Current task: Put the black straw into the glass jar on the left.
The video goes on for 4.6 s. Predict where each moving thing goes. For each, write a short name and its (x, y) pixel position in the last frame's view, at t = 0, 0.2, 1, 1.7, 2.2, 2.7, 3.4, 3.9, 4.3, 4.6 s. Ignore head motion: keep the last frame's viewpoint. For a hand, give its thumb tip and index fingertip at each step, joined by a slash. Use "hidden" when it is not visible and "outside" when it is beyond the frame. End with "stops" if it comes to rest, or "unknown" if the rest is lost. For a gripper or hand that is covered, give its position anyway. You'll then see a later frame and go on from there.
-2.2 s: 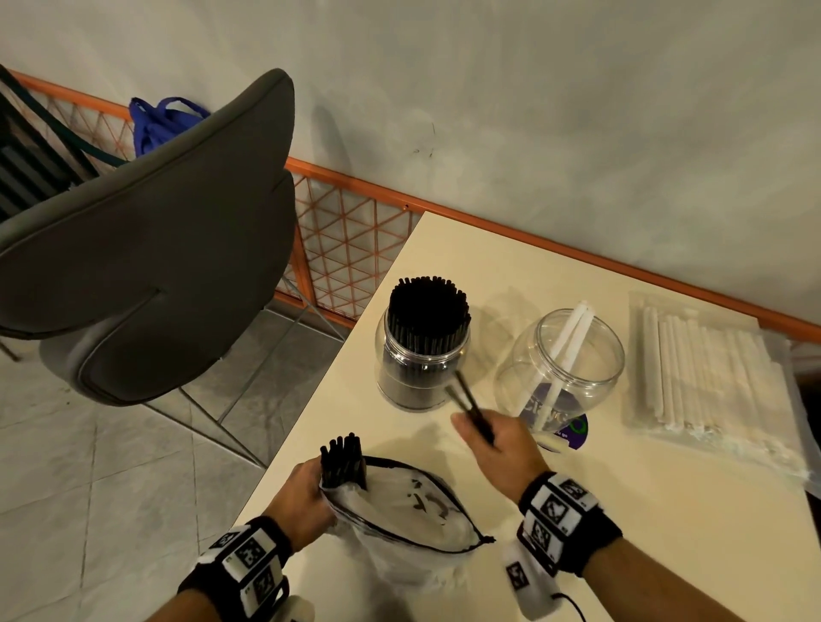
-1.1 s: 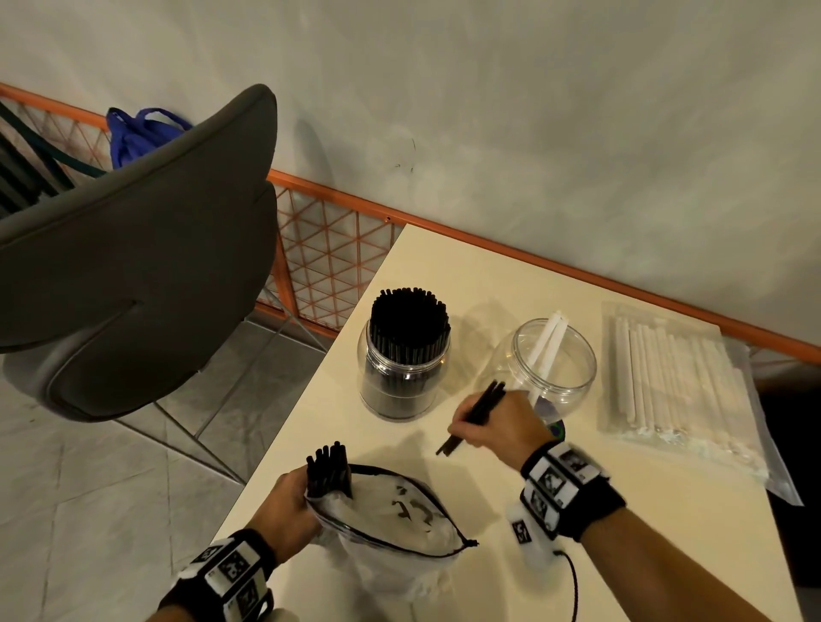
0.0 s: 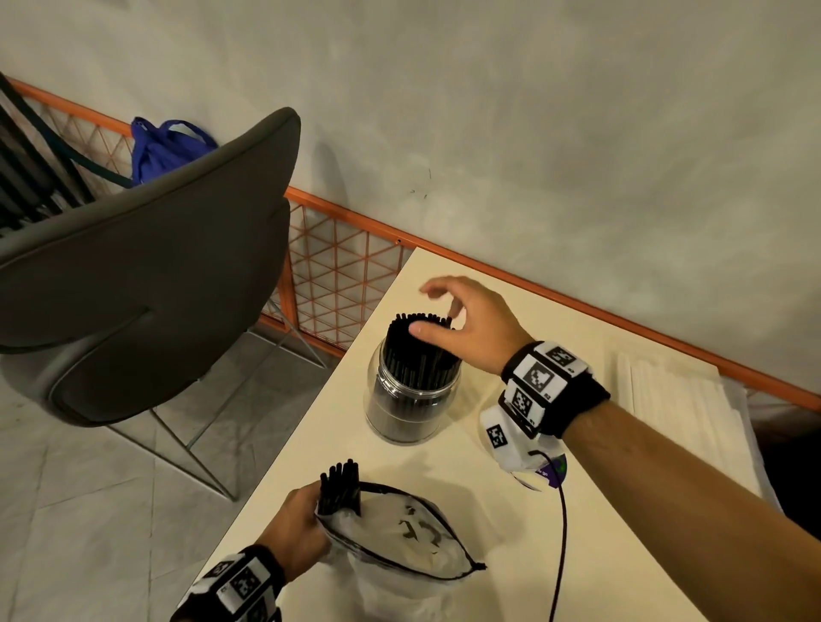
thick bundle of black straws: (340, 491) (344, 487) (398, 469) (499, 464) (503, 459) (503, 467) (459, 305) (441, 299) stops
clear pouch with black zipper: (400, 548) (403, 546) (408, 553) (402, 531) (402, 535) (403, 534) (400, 526) stops
left hand: (328, 531)/(351, 514) (330, 531)/(351, 510) (394, 513)/(403, 492) (332, 525)/(359, 498) (338, 532)/(360, 503) (336, 529)/(359, 504) (334, 518)/(355, 497) stops
right hand: (414, 325)/(421, 293) (398, 353)/(394, 313) (368, 457)/(368, 459) (474, 442)/(494, 454) (478, 438)/(495, 446) (478, 428)/(490, 439) (423, 270)/(447, 275) (394, 287)/(429, 282) (391, 295)/(424, 286) (392, 309)/(422, 297)

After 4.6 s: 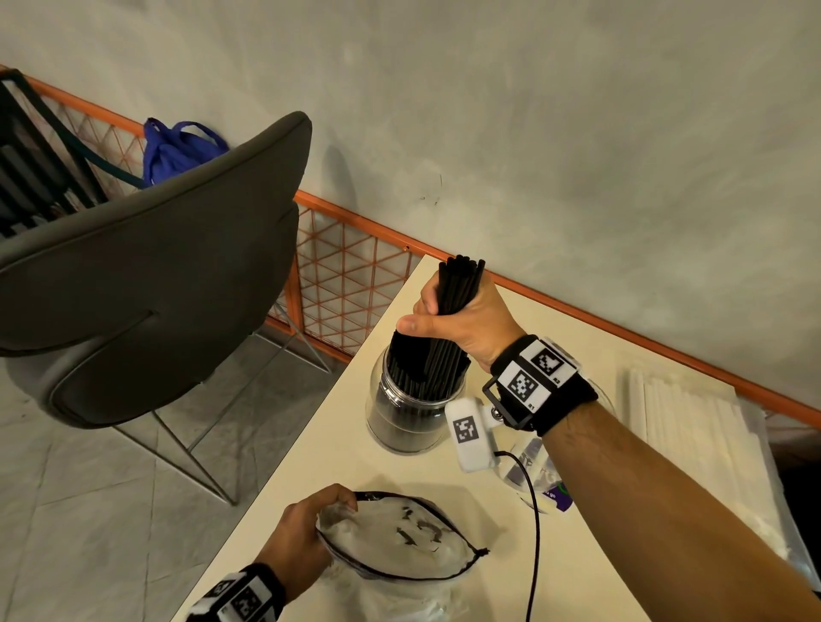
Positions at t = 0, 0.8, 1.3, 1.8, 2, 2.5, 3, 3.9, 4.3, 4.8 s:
thick bundle of black straws: (450, 323) (453, 324) (452, 325) (446, 339) (447, 343) (445, 344) (441, 347) hidden hidden hidden
single black straw: hidden hidden hidden hidden (453, 391) (420, 430) (406, 482) stops
right hand: (400, 326)/(431, 314) (412, 325)/(440, 318) (413, 298)/(438, 305) (407, 319)/(427, 327) (417, 325)/(429, 327) (425, 352)/(440, 326) (450, 355)/(448, 329) (426, 358)/(410, 324) (427, 362)/(416, 332) (420, 398)/(414, 358)

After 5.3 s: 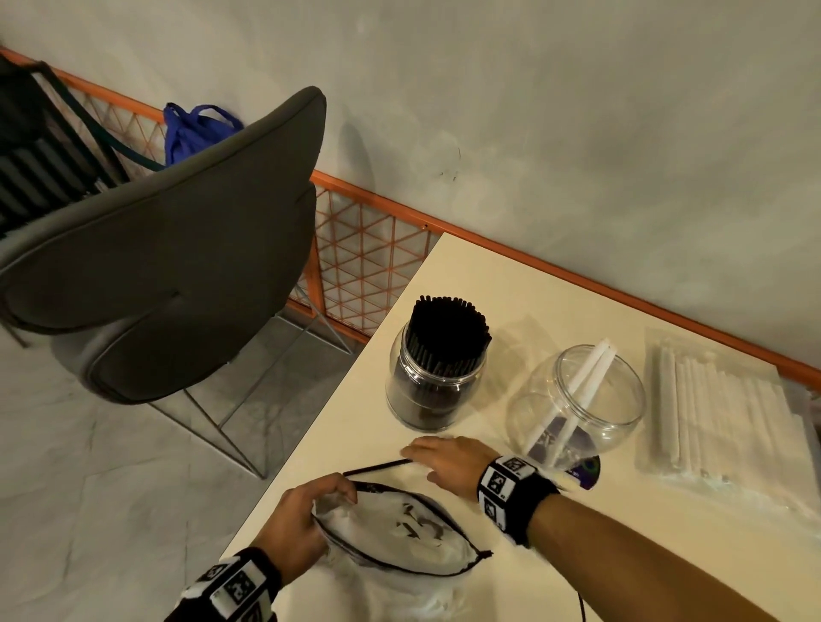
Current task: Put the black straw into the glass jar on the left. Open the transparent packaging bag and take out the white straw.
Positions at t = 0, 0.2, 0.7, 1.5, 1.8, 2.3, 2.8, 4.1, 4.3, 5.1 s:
single black straw: (389, 464) (409, 482) (481, 455) (474, 318) (461, 315) hidden hidden hidden hidden hidden
clear pouch with black zipper: (402, 546) (402, 544) (425, 532) (442, 527) (440, 525) (436, 521) (427, 509) hidden hidden outside
left hand: (323, 531)/(351, 509) (321, 530)/(351, 507) (354, 512)/(379, 490) (374, 502)/(399, 486) (373, 502)/(399, 484) (371, 500)/(392, 483) (367, 488)/(387, 469) unknown
right hand: (434, 474)/(405, 450) (440, 482)/(438, 471) (498, 476)/(495, 481) (463, 322)/(481, 268) (454, 328)/(471, 274) (432, 359)/(436, 312) (391, 323)/(405, 293) unknown

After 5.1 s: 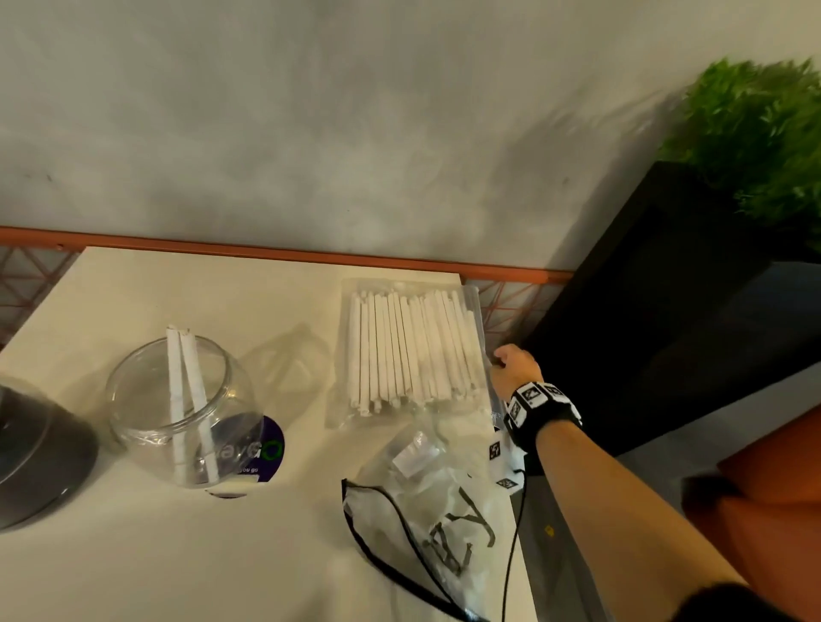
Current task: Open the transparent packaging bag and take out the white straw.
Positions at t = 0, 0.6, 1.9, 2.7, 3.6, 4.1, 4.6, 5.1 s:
transparent bag of white straws: hidden hidden hidden outside outside outside outside (8, 595)

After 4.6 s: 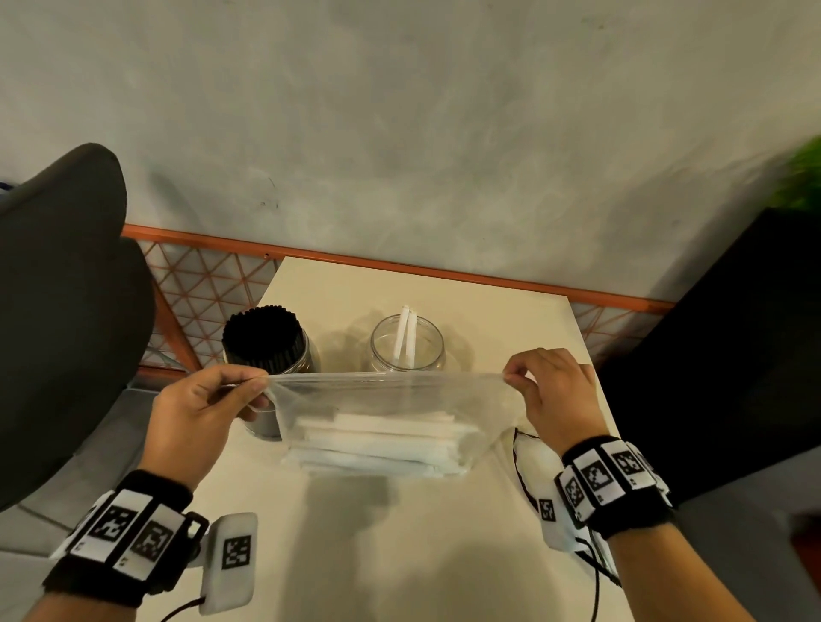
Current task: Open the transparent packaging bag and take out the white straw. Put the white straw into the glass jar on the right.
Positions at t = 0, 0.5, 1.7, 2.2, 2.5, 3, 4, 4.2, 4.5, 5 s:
transparent bag of white straws: (387, 426) (393, 432) (407, 451) (403, 446) (400, 495) (406, 506) (397, 502) (395, 504) (377, 507) (377, 515)
bunch of white wrapped straws: hidden hidden hidden hidden hidden hidden hidden (339, 489) (361, 462) (357, 438)
left hand: (259, 383)/(265, 379) (254, 386)/(256, 384) (317, 410)/(334, 413) (313, 470)/(348, 369) (313, 547)/(346, 433) (300, 541)/(353, 447) (298, 513)/(347, 428) (292, 509)/(344, 424) (295, 504)/(341, 418) (299, 495)/(341, 416)
right hand: (512, 376)/(509, 379) (546, 372)/(542, 377) (524, 431)/(481, 425) (522, 495)/(477, 384) (494, 553)/(451, 449) (361, 511)/(345, 477) (344, 503)/(336, 480) (327, 503)/(336, 483) (325, 482)/(340, 467) (311, 470)/(331, 438)

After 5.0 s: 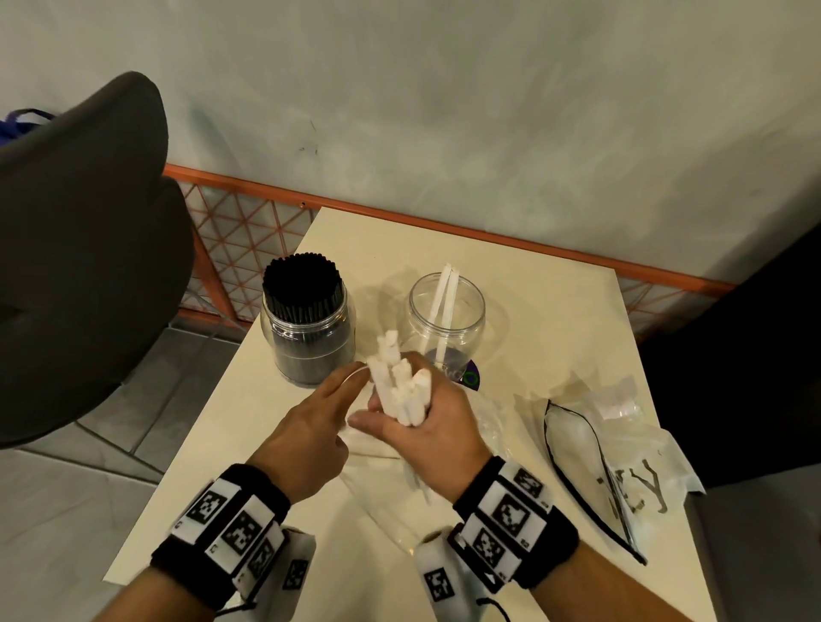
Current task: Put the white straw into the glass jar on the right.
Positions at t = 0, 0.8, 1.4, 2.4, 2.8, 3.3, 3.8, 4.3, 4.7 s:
transparent bag of white straws: (410, 468) (425, 436) (427, 434) (405, 465) (395, 472) (420, 482) (393, 464) (386, 457) (386, 466)
bunch of white wrapped straws: (403, 391) (483, 241) (438, 297) (422, 309) stops
bunch of white wrapped straws: hidden hidden hidden hidden (364, 419) (512, 240) (469, 250) (442, 327) (460, 306)
left hand: (334, 440)/(379, 369) (334, 434)/(377, 357) (341, 428)/(378, 354) (321, 463)/(355, 369) (318, 444)/(360, 366) (327, 411)/(370, 379) (308, 404)/(333, 349) (307, 406)/(335, 347) (302, 405)/(350, 378)
right hand: (353, 417)/(374, 388) (455, 219)/(474, 215) (455, 258)/(436, 251) (369, 455)/(361, 423) (347, 435)/(348, 427) (477, 176)/(510, 181) (451, 205)/(468, 197) (437, 283)/(439, 256) (387, 464)/(386, 456)

